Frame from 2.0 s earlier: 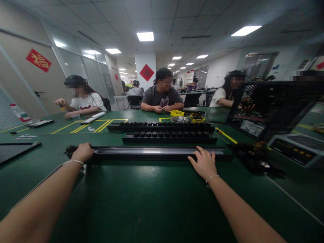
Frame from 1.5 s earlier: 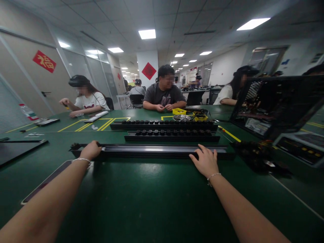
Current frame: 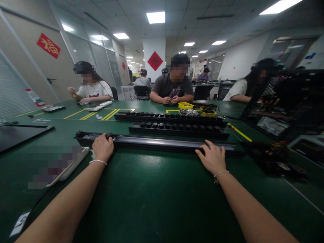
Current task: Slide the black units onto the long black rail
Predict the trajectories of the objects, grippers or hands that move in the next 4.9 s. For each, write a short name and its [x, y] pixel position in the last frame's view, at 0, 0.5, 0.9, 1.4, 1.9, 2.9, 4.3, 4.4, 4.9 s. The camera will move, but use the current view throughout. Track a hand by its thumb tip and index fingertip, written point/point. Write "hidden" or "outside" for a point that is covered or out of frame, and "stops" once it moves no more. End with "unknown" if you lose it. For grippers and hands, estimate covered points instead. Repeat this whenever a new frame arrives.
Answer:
small black unit: [109, 136] [114, 137] [115, 137] [119, 137] [122, 138] [128, 138] [131, 138] [131, 139] [135, 139]
left hand: [111, 138]/[105, 134] [114, 138]/[111, 135] [115, 138]/[113, 135] [117, 139]/[115, 138] [121, 141]/[119, 138] [128, 141]/[125, 138] [131, 143]/[128, 136] [131, 143]/[128, 136] [133, 144]/[131, 139]

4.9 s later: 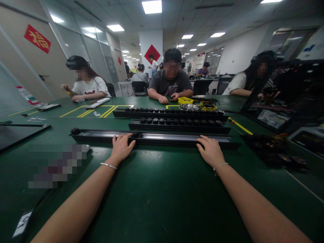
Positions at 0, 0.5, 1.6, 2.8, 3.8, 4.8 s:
small black unit: [135, 136] [140, 135] [143, 134] [145, 135] [146, 135] [150, 135]
left hand: [133, 140]/[132, 135] [137, 141]/[136, 136] [138, 143]/[139, 136] [142, 142]/[141, 136] [142, 142]/[142, 136] [149, 142]/[147, 135]

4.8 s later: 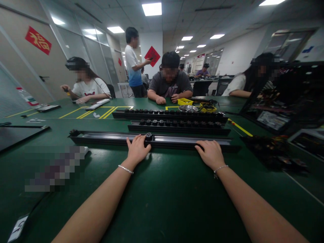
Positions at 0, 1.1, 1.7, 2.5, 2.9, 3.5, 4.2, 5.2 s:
small black unit: [149, 137] [155, 137] [157, 137] [161, 137] [163, 136] [165, 137] [171, 137] [178, 138]
left hand: [148, 144]/[146, 136] [152, 147]/[151, 139] [152, 147]/[154, 140] [157, 152]/[158, 139] [157, 153]/[159, 139] [157, 153]/[159, 141] [154, 151]/[158, 140] [152, 149]/[159, 141]
right hand: [196, 145]/[196, 144] [196, 146]/[196, 144] [196, 146]/[196, 144] [180, 143]/[179, 138] [160, 137]/[164, 133] [163, 137]/[165, 137] [169, 137]/[170, 137] [176, 138]/[177, 139]

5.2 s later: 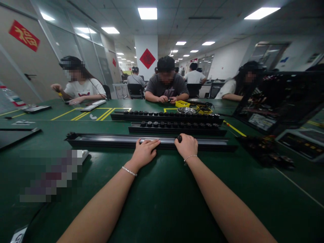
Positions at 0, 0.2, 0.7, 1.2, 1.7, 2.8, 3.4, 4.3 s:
small black unit: [179, 139] [182, 139] [183, 140] [187, 139] [191, 139] [194, 139] [198, 139] [202, 139]
right hand: [178, 139]/[179, 140] [181, 139]/[182, 139] [181, 139]/[182, 140] [186, 139]/[186, 139] [188, 140]/[190, 137] [192, 140]/[194, 136] [196, 140]/[198, 136] [199, 140]/[203, 135]

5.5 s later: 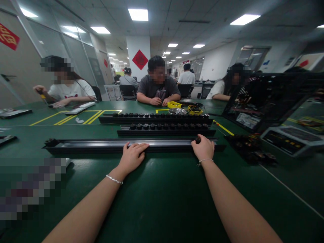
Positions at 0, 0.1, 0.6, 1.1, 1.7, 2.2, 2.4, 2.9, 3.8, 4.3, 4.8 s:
small black unit: [198, 140] [198, 140] [200, 140] [205, 140] [207, 140] [209, 140] [210, 140] [214, 140] [219, 141] [223, 141] [225, 141]
right hand: [195, 141]/[197, 136] [195, 141]/[197, 136] [197, 141]/[199, 136] [201, 141]/[204, 136] [203, 141]/[206, 137] [206, 141]/[209, 137] [207, 141]/[210, 137] [210, 141]/[213, 137] [214, 141]/[219, 139] [217, 141]/[222, 139] [219, 141]/[223, 139]

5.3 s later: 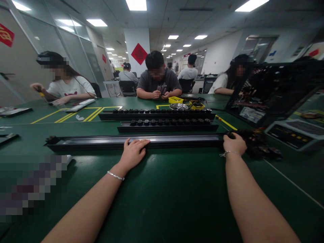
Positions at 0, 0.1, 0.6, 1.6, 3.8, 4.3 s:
small black unit: [231, 136] [232, 137] [238, 136] [272, 162] hidden hidden
small black unit: [51, 140] [51, 140] [51, 140] [51, 140] hidden [60, 138]
right hand: [225, 136]/[230, 134] [225, 136]/[231, 134] [230, 136]/[237, 134] [261, 161]/[272, 159] [193, 146]/[194, 143] [193, 146]/[194, 142]

